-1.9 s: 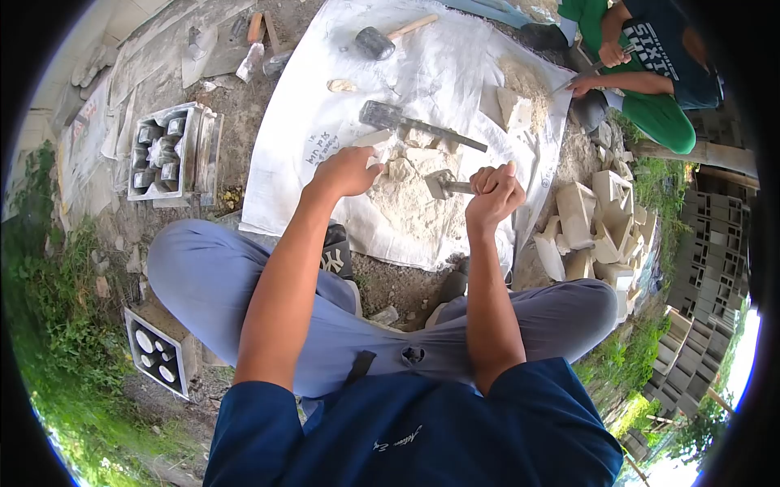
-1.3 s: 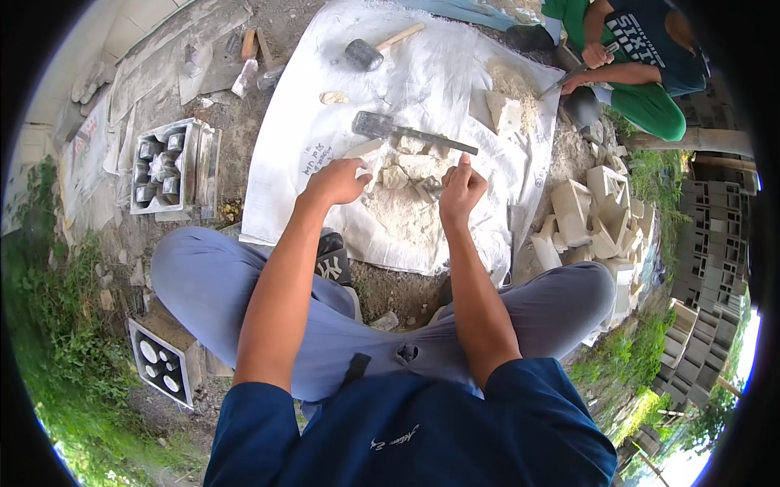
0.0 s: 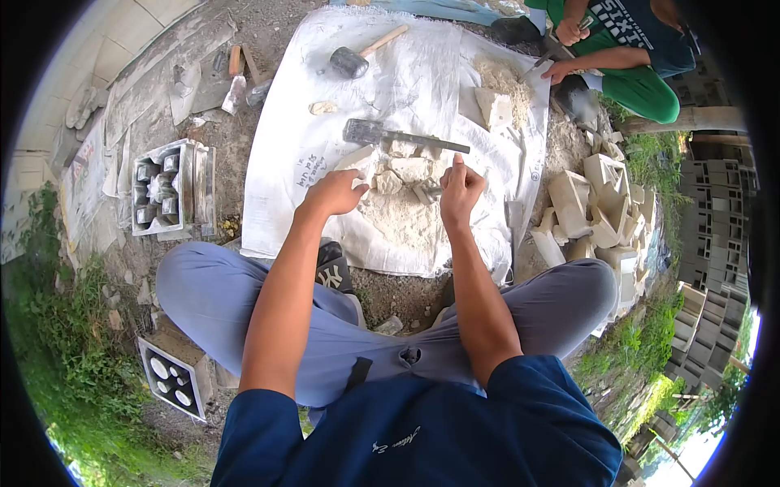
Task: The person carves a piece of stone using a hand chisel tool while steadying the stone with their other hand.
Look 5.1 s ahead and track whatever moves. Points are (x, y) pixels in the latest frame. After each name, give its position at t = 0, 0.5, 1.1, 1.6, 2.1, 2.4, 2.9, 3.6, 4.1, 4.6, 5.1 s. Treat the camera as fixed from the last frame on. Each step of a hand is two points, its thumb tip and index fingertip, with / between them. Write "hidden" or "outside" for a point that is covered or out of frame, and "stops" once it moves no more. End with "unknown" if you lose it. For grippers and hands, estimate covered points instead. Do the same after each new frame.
metal hand chisel tool with pipe handle: (433, 191) (436, 192) (417, 189) (412, 192) (414, 193) (407, 194) (406, 194) (390, 200) (369, 207) (362, 214) (357, 218)
left hand: (366, 187)/(359, 177) (362, 186)/(354, 176) (362, 184)/(355, 175) (359, 184)/(351, 176) (362, 185)/(353, 177) (361, 183)/(351, 175) (356, 186)/(348, 178) (354, 184)/(343, 176) (344, 190)/(335, 182) (333, 193)/(325, 186) (331, 191)/(323, 184)
right hand: (459, 155)/(458, 191) (468, 154)/(458, 187) (434, 155)/(432, 185) (430, 154)/(429, 185) (433, 156)/(430, 187) (428, 153)/(426, 184) (429, 153)/(425, 185) (401, 166)/(406, 194) (374, 174)/(381, 202) (371, 172)/(378, 205) (366, 183)/(375, 213)

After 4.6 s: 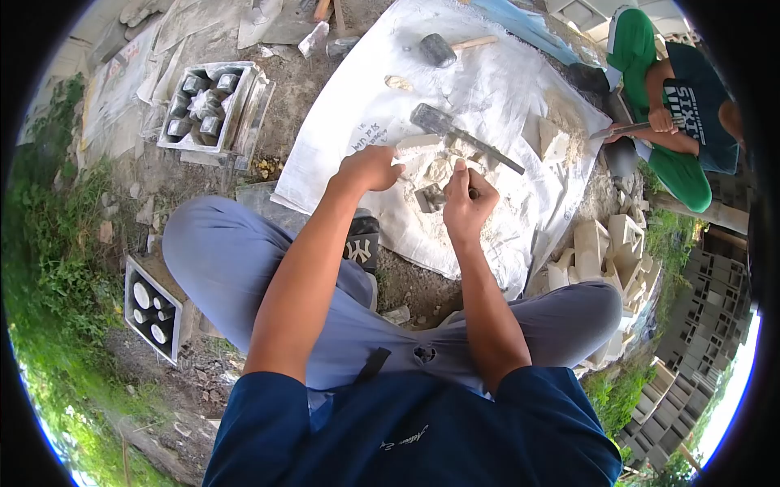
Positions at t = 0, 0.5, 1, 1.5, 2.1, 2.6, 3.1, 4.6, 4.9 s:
metal hand chisel tool with pipe handle: (436, 197) (430, 199) (421, 201) (423, 199) (439, 205) (483, 234) (528, 224) (511, 199) (505, 191)
left hand: (402, 168)/(392, 158) (400, 165)/(390, 155) (404, 166)/(394, 155) (405, 167)/(396, 156) (406, 179)/(398, 167) (429, 200)/(424, 188) (438, 194)/(431, 181) (443, 182)/(438, 171) (441, 178)/(435, 168)
right hand: (460, 161)/(454, 194) (452, 169)/(448, 201) (435, 178)/(438, 206) (435, 178)/(438, 205) (432, 190)/(439, 209) (505, 207)/(492, 230) (555, 208)/(544, 229) (538, 179)/(524, 200) (531, 168)/(520, 192)

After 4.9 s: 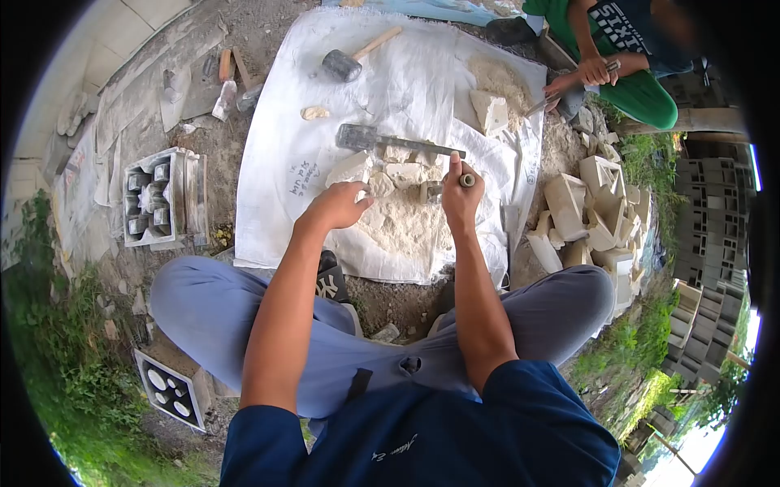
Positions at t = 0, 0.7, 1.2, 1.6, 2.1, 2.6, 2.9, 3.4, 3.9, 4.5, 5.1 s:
metal hand chisel tool with pipe handle: (436, 190) (433, 180) (428, 184) (423, 186) (426, 191) (420, 199) (409, 203) (411, 204) (408, 206) (399, 209) (413, 209)
right hand: (456, 156)/(454, 185) (456, 153)/(452, 180) (452, 153)/(446, 181) (455, 157)/(447, 185) (463, 161)/(450, 187) (447, 167)/(436, 196) (430, 170)/(427, 200) (425, 171)/(428, 202) (418, 172)/(419, 202) (414, 174)/(414, 204) (437, 173)/(432, 202)

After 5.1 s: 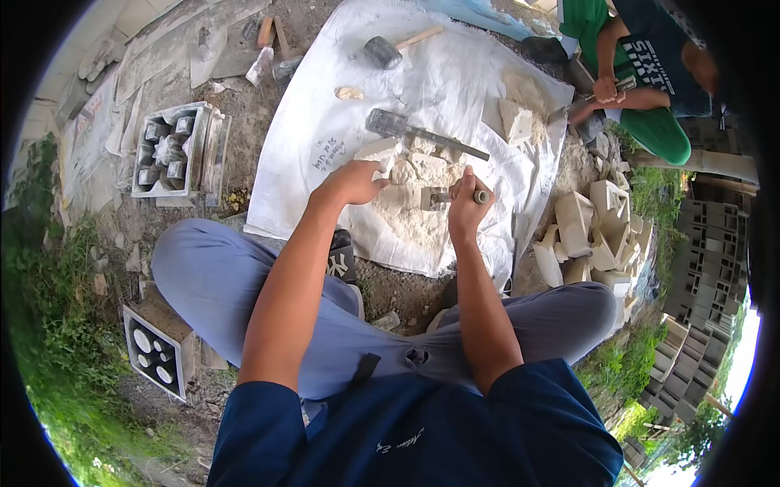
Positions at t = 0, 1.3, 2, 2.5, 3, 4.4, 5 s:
metal hand chisel tool with pipe handle: (441, 197) (423, 209) (425, 213) (418, 215) (430, 220) (478, 236) (527, 241)
left hand: (386, 181)/(380, 170) (396, 186)/(388, 176) (401, 186)/(392, 174) (396, 188)/(388, 176) (403, 193)/(394, 182) (409, 217)/(405, 228) (411, 240)/(421, 249)
right hand: (469, 166)/(459, 194) (433, 185)/(431, 208) (436, 195)/(432, 220) (425, 191)/(426, 216) (447, 193)/(439, 221) (526, 217)/(505, 242) (575, 230)/(551, 246)

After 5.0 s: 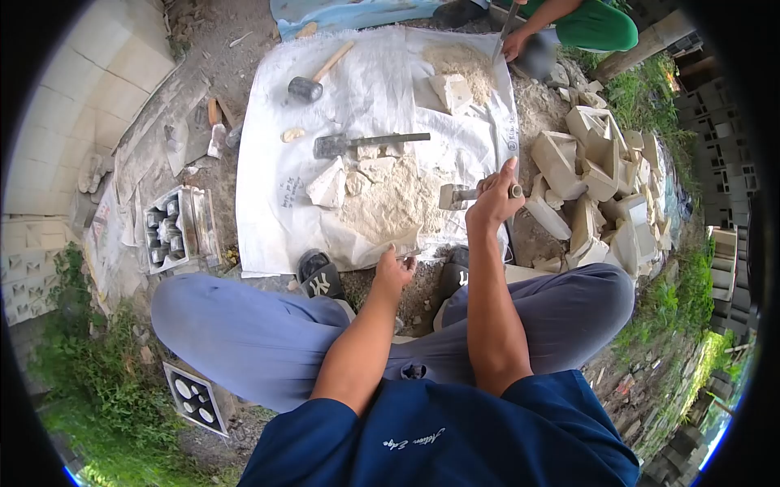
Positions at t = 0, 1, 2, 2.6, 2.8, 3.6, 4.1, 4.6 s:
metal hand chisel tool with pipe handle: (464, 195) (458, 193) (400, 195) (328, 213) (321, 211) (332, 222) (349, 212) (362, 196)
white woven sack sheet: (374, 151) (375, 152) (367, 150) (346, 152) (344, 156) (344, 157) (350, 153) (352, 152)
left hand: (386, 241)/(401, 246) (393, 251)/(397, 250) (349, 251)/(362, 253) (344, 250)/(351, 245) (347, 253)/(353, 249) (354, 241)/(366, 233) (364, 241)/(373, 233) (364, 247)/(369, 238)
right hand: (515, 160)/(495, 189) (510, 155)/(497, 184) (410, 150)/(411, 180) (325, 185)/(336, 204) (320, 186)/(330, 204) (329, 201)/(341, 217) (355, 186)/(365, 205) (371, 172)/(381, 189)

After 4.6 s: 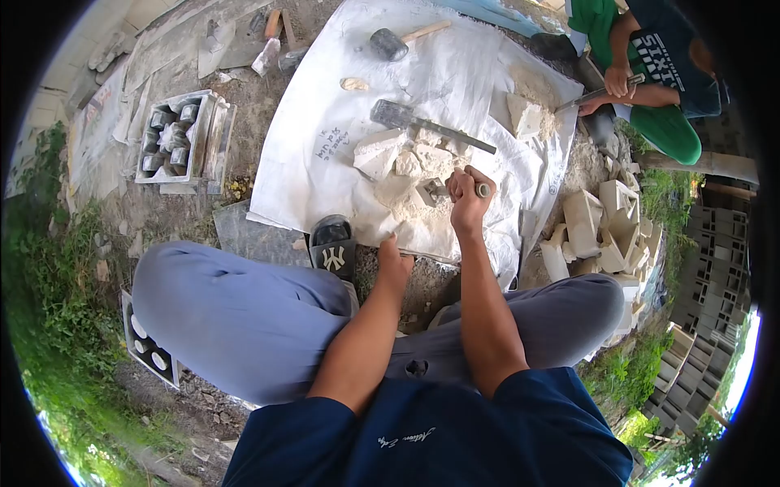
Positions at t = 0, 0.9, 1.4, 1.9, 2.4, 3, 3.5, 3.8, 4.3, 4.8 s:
metal hand chisel tool with pipe handle: (440, 191) (473, 196) (512, 206) (508, 212) (512, 215) (467, 211) (444, 193) (433, 197) (420, 195) (439, 195)
white woven sack sheet: (417, 131) (419, 132) (431, 134) (434, 137) (442, 141) (432, 137) (427, 132) (427, 131) (427, 130) (436, 138)
left hand: (391, 231)/(397, 223) (431, 252)/(436, 256) (424, 246)/(427, 242) (415, 245)/(421, 248) (396, 245)/(402, 247) (391, 240)/(389, 239) (380, 233)/(381, 240) (361, 222)/(351, 225) (362, 225)/(354, 224) (362, 234)/(373, 245)
right hand: (459, 172)/(463, 194) (514, 183)/(510, 207) (555, 198)/(546, 219) (549, 192)/(542, 217) (552, 188)/(548, 214) (490, 179)/(491, 205) (457, 171)/(462, 194) (440, 176)/(446, 199) (402, 181)/(415, 197) (462, 166)/(458, 192)

